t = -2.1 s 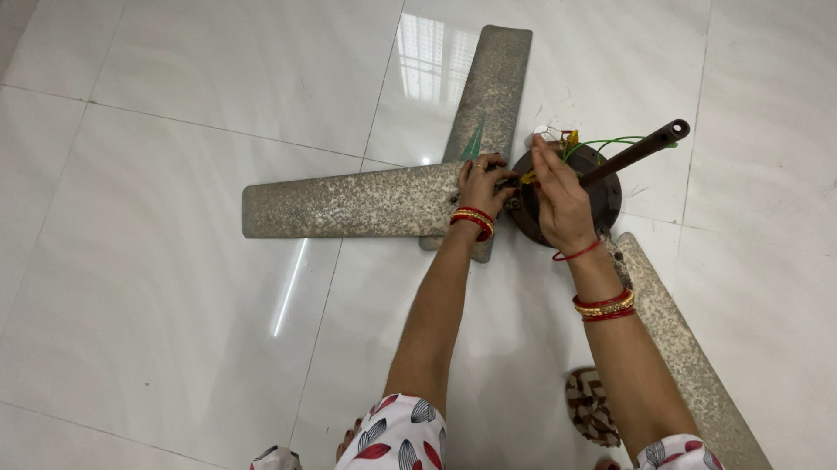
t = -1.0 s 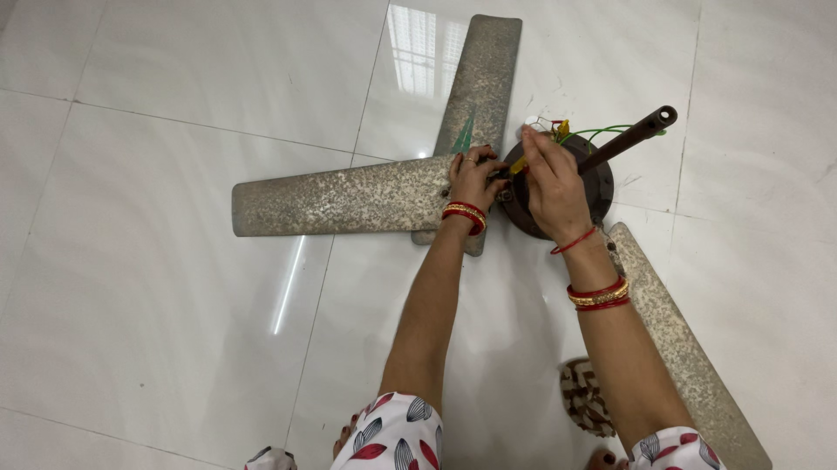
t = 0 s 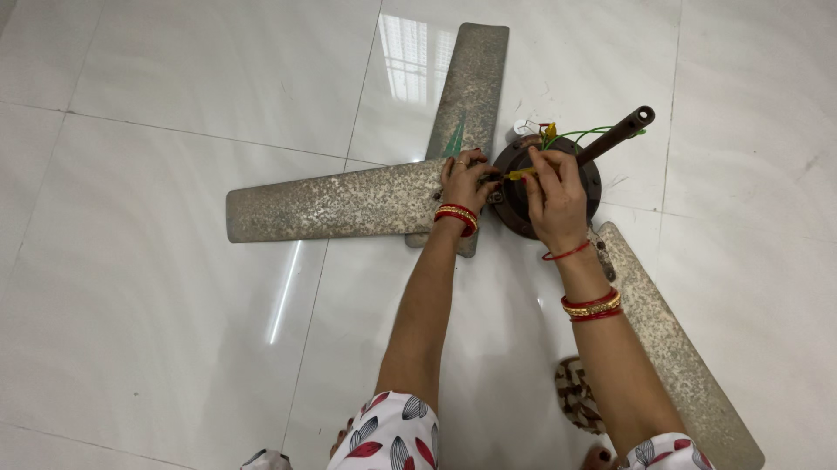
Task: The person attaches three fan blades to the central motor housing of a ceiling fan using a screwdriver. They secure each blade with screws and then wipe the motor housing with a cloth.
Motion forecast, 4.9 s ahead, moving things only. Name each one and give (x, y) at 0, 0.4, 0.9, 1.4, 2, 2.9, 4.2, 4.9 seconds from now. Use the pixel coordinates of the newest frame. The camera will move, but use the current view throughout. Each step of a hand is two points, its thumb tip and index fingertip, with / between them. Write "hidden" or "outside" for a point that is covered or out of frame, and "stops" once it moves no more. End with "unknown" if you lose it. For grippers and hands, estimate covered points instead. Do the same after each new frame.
yellow screwdriver: (515, 175) (530, 194) (504, 313) stops
brown ceiling fan motor with rod and attached blades: (547, 187) (547, 187) (547, 187) (550, 195) (564, 183) (567, 198) (542, 205) (542, 205)
grey fan blade with a green logo on one side: (464, 116) (464, 116) (464, 116) (464, 116) (470, 91) (449, 115) (370, 50) outside
left hand: (495, 185)/(497, 172) (493, 191)/(495, 167) (491, 254)/(488, 222) (463, 249)/(481, 242) (442, 209)/(467, 187) (439, 215)/(407, 178) (369, 171)/(337, 160) (749, 138)/(831, 125)
right hand: (528, 173)/(532, 149) (554, 197)/(560, 200) (594, 242)/(595, 238) (602, 255)/(617, 235) (552, 255)/(572, 281) (499, 241)/(515, 266) (417, 167)/(420, 145) outside

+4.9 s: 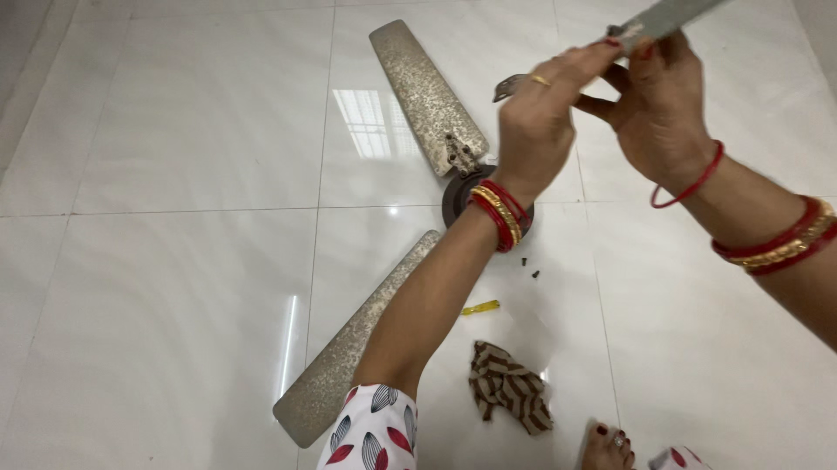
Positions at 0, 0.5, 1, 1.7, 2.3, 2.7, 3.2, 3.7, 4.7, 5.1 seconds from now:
grey fan blade with a green logo on one side: (680, 10) (786, 193) (722, 205) (714, 197) (705, 198) (705, 198) (714, 198) (713, 191) (706, 192) (704, 190)
small dark screw: (524, 261) (524, 261) (546, 243) (576, 218) (572, 212) hidden hidden hidden hidden hidden
small dark screw: (536, 274) (536, 274) (536, 274) (536, 274) (566, 248) (587, 189) (575, 168) (570, 167) hidden hidden
left hand: (577, 68)/(613, 43) (640, 235)/(666, 220) (583, 231)/(594, 215) (565, 237)/(571, 229) (559, 228)/(559, 221) (562, 218)/(562, 218) (582, 213)/(575, 209) (586, 211)/(581, 207) (584, 209)/(576, 206) (574, 218)/(568, 214)
right hand: (644, 48)/(621, 27) (677, 203)/(675, 194) (620, 220)/(618, 217) (620, 210)/(617, 211) (579, 254)/(571, 244) (601, 195)/(594, 188) (590, 170)/(582, 162) (585, 168)/(580, 161) (577, 170)/(575, 165) (567, 169)/(571, 167)

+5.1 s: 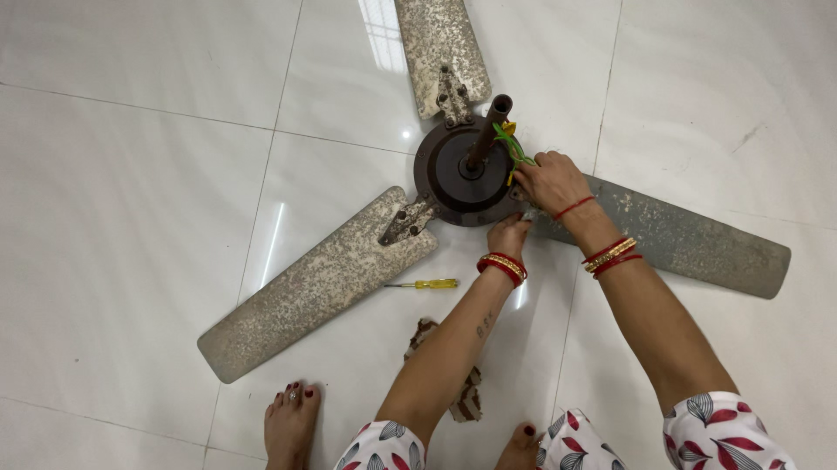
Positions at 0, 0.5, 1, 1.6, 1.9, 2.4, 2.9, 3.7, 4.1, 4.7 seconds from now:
yellow screwdriver: (426, 285) (426, 285) (426, 285) (426, 285) (426, 285) (426, 285) (418, 285) (553, 187) (550, 184) (542, 191)
left hand: (525, 224)/(523, 217) (507, 229)/(512, 216) (514, 222)/(511, 206) (513, 225)/(515, 211) (510, 227)/(514, 213) (484, 297)/(468, 268) (454, 283)/(454, 266) (550, 180)/(556, 164) (508, 202)/(513, 178) (514, 199)/(509, 176)
right hand: (518, 175)/(526, 173) (535, 198)/(535, 193) (529, 205)/(524, 197) (533, 196)/(519, 186) (531, 194)/(523, 188) (520, 196)/(531, 192) (518, 193)/(532, 194) (546, 205)/(555, 148) (549, 186)/(564, 152) (542, 191)/(549, 166)

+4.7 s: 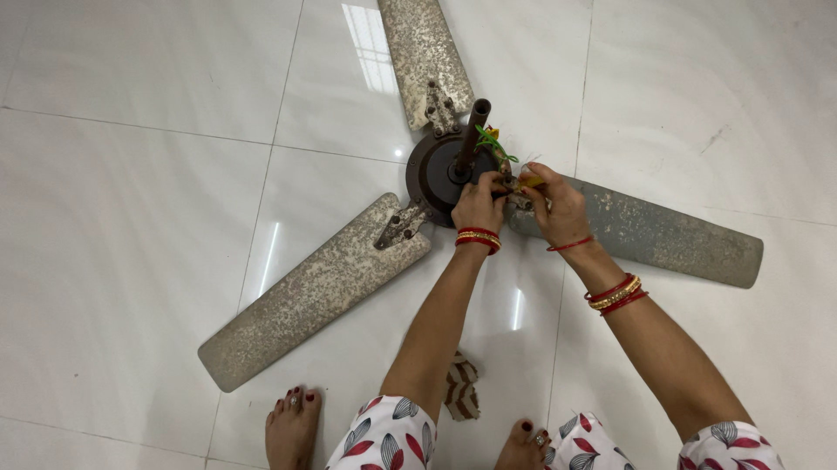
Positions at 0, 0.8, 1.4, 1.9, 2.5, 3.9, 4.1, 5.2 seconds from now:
yellow screwdriver: (526, 183) (528, 183) (545, 189) (549, 190) (526, 176) (519, 184) (522, 180) (521, 175)
right hand: (527, 187)/(532, 162) (535, 177)/(528, 154) (556, 180)/(556, 159) (557, 182)/(558, 161) (534, 172)/(536, 149) (523, 175)/(525, 164) (532, 174)/(533, 162) (532, 163)/(524, 152)

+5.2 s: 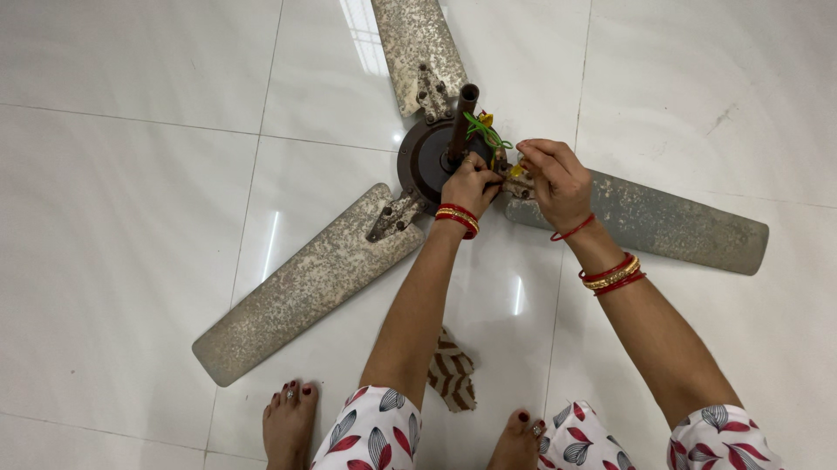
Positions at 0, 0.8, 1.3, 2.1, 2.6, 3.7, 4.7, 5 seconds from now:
yellow screwdriver: (518, 170) (517, 173) (513, 171) (514, 172) (520, 175) (508, 179) (531, 173) (539, 172)
right hand: (530, 156)/(521, 145) (519, 161)/(519, 145) (520, 166)/(511, 149) (520, 169)/(519, 153) (530, 167)/(533, 153) (504, 180)/(503, 157) (548, 160)/(547, 149) (558, 157)/(556, 145)

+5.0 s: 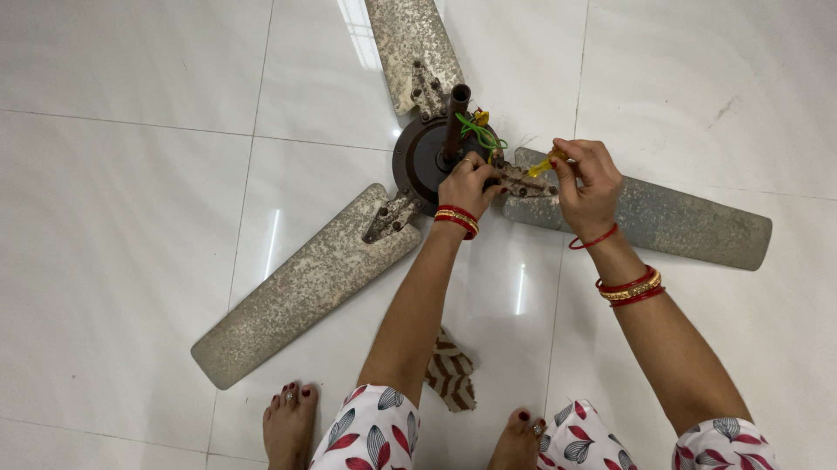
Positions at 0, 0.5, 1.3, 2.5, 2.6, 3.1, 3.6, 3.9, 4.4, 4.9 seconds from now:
left hand: (499, 189)/(495, 177) (492, 189)/(494, 168) (483, 189)/(490, 168) (487, 187)/(497, 157) stops
right hand: (556, 153)/(554, 141) (516, 178)/(511, 168) (503, 185)/(505, 172) (502, 188)/(511, 178) (505, 189)/(506, 178) (513, 174)/(510, 162) (502, 190)/(499, 182) (498, 195)/(509, 180) (500, 193)/(499, 184) (500, 189)/(513, 178)

